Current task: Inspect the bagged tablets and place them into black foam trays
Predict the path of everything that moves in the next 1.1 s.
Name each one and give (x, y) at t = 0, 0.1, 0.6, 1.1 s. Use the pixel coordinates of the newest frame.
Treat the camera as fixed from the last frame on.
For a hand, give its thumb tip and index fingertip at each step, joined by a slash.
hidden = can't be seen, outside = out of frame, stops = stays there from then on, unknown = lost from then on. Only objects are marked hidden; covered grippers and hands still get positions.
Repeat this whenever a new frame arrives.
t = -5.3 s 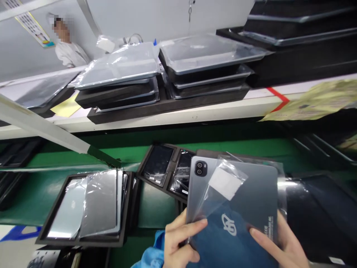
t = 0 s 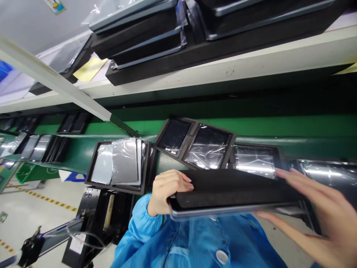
blue-gray tablet in clear plastic bag: (237, 195) (222, 197) (260, 216) (269, 211)
left hand: (190, 197)/(195, 197) (207, 206)/(209, 205) (187, 193)/(186, 171) (193, 185)/(186, 164)
right hand: (254, 206)/(279, 175) (240, 206)/(245, 175) (277, 208)/(252, 202) (285, 197)/(266, 201)

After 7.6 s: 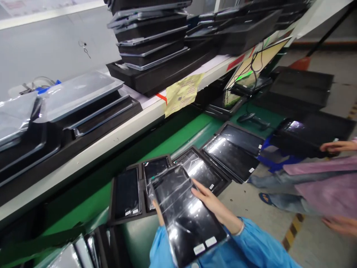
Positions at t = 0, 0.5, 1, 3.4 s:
blue-gray tablet in clear plastic bag: (187, 214) (234, 156) (226, 158) hidden
black foam tray holding two tablets: (139, 190) (139, 190) (139, 190) (166, 207)
right hand: (193, 186)/(188, 177) (235, 133)/(233, 134) (223, 139)/(224, 135) (194, 181)/(194, 176)

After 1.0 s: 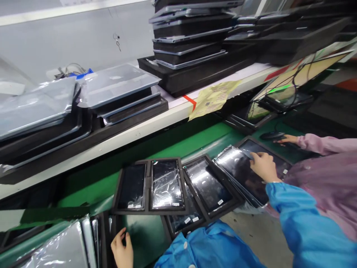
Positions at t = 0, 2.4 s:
black foam tray holding two tablets: (149, 186) (170, 209)
right hand: (244, 153)/(247, 149) (203, 190)/(203, 185)

